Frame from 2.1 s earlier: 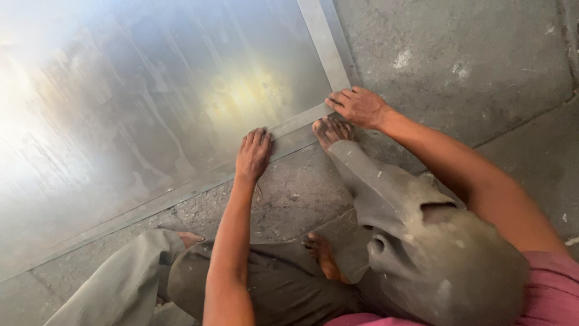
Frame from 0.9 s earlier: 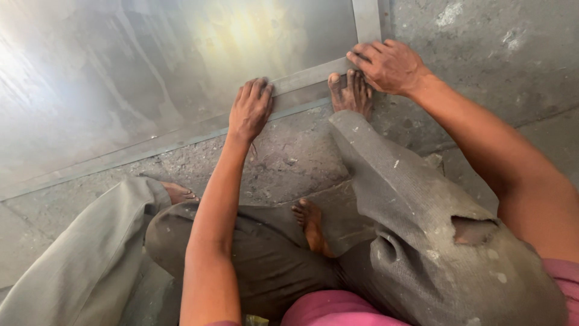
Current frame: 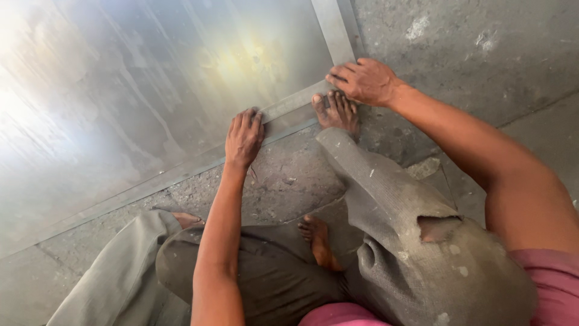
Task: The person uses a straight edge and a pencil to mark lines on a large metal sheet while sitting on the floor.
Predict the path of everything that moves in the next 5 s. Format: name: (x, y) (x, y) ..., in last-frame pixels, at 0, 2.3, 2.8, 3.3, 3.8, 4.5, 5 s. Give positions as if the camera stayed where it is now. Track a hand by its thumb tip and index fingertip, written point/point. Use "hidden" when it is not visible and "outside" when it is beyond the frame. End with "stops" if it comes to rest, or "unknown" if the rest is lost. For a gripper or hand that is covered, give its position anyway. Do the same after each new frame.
L-shaped steel square: (331, 23) outside (331, 9) (328, 8) (324, 6) (326, 13) (329, 19)
yellow pencil: hidden hidden hidden hidden (347, 61) outside outside
right hand: (343, 85)/(331, 76) (351, 85)/(338, 71) (349, 85)/(335, 74) (347, 88)/(333, 76) (348, 75)/(336, 51) outside outside

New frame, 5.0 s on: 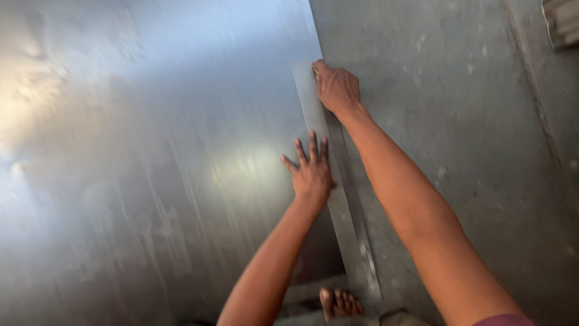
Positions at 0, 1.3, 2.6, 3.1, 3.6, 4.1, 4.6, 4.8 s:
L-shaped steel square: (341, 217) (342, 219) (349, 224) (348, 215) (350, 205) (316, 187) (270, 186) (273, 182)
yellow pencil: (317, 72) (313, 60) (357, 209) (390, 260) (383, 268) (384, 253) hidden hidden
left hand: (335, 187)/(322, 138) (336, 187)/(324, 138) (343, 203)/(330, 152) (327, 218)/(324, 194) (268, 275)/(264, 256) (240, 259)/(227, 242) (240, 291)/(229, 276) (239, 290)/(235, 269)
right hand: (314, 73)/(314, 64) (318, 56)/(308, 44) (365, 222)/(360, 208) (395, 270)/(390, 254) (381, 254)/(379, 244) (384, 258)/(386, 248) (329, 202)/(326, 198) (292, 236)/(282, 217)

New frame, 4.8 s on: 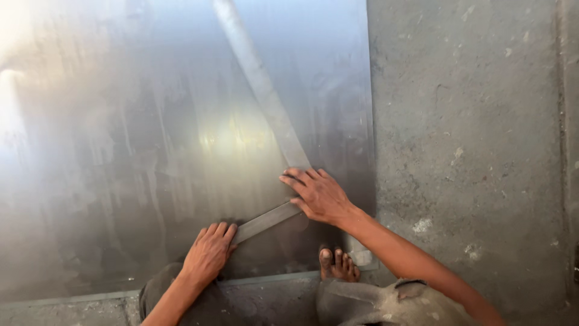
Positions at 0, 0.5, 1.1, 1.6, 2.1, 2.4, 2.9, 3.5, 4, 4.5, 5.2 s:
L-shaped steel square: (286, 140) (351, 157) (346, 181) (343, 183) (342, 182) (342, 181) (350, 176) (348, 177) (340, 176) (343, 184) (351, 173)
left hand: (235, 244)/(233, 223) (303, 186)/(295, 159) (258, 254)/(263, 233) (247, 257)/(256, 240) (251, 256)/(253, 238) (248, 258)/(256, 238) (259, 253)/(261, 238) (260, 252)/(261, 237) (264, 235)/(265, 229) (338, 145)/(333, 105) (254, 259)/(262, 240)
right hand: (299, 196)/(292, 175) (346, 225)/(338, 207) (345, 247)/(332, 227) (341, 245)/(331, 232) (341, 246)/(331, 232) (342, 247)/(331, 232) (349, 246)/(339, 230) (349, 246)/(337, 230) (383, 155)/(376, 149) (398, 159)/(400, 154) (356, 241)/(340, 223)

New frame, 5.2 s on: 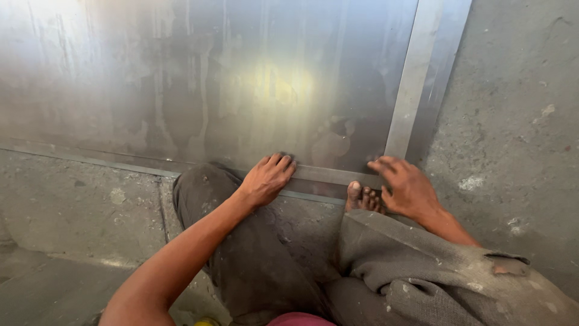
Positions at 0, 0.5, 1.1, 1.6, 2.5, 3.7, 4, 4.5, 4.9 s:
L-shaped steel square: (404, 113) (406, 113) (395, 121) (393, 121) (395, 124) (400, 119) (404, 112) (373, 36) outside
yellow pencil: hidden hidden hidden (452, 70) outside outside outside outside outside
left hand: (280, 178)/(291, 161) (282, 178)/(290, 161) (273, 179)/(284, 162) (375, 107)/(384, 70) (397, 80)/(412, 43) (393, 94)/(408, 48) (394, 83)/(409, 47) (351, 51)/outside outside
right hand: (386, 186)/(375, 163) (382, 198)/(372, 174) (375, 192)/(365, 174) (450, 81)/(446, 69) outside outside (404, 171)/(404, 158) outside outside

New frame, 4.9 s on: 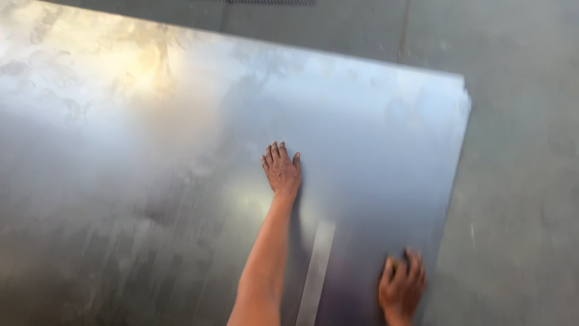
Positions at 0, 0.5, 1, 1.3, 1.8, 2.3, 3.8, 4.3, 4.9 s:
yellow pencil: (391, 263) (378, 106) hidden hidden hidden hidden hidden hidden hidden
long toothed saw blade: hidden outside outside outside (345, 97) (333, 230) (373, 243) (373, 242) (370, 249)
left hand: (298, 152)/(280, 141) (295, 131)/(273, 126) (303, 135)/(278, 126) (300, 138)/(275, 129) (279, 113)/(254, 109) (289, 117)/(266, 101) (405, 208)/(401, 167) (406, 206)/(406, 165) (405, 224)/(406, 186)
right hand: (389, 261)/(396, 262) (376, 111)/(379, 100) (276, 8)/outside (270, 16)/(285, 25) outside outside outside outside outside

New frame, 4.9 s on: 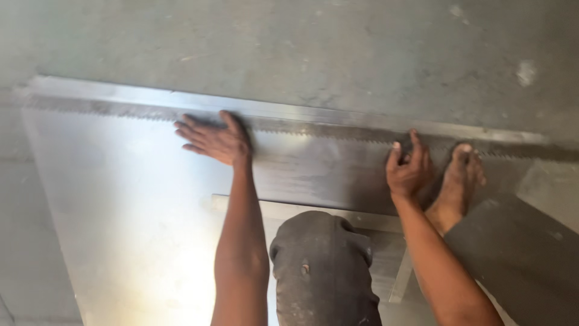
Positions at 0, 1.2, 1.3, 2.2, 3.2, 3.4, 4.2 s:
yellow pencil: hidden (62, 62) (54, 68) hidden (390, 154) (389, 154) (421, 153)
long toothed saw blade: (267, 125) (206, 103) (207, 100) (241, 113) (260, 131) (262, 130) (268, 133)
left hand: (222, 107)/(178, 114) (254, 99)/(216, 104) (258, 99)/(220, 104) (248, 108)/(214, 109) (204, 108)/(162, 116) (202, 111)/(160, 117) (218, 117)/(178, 122)
right hand: (397, 145)/(412, 132) (70, 63)/(58, 57) (60, 69)/(47, 62) (489, 138)/(479, 127) (381, 153)/(399, 139) (380, 152)/(398, 137) (399, 153)/(420, 140)

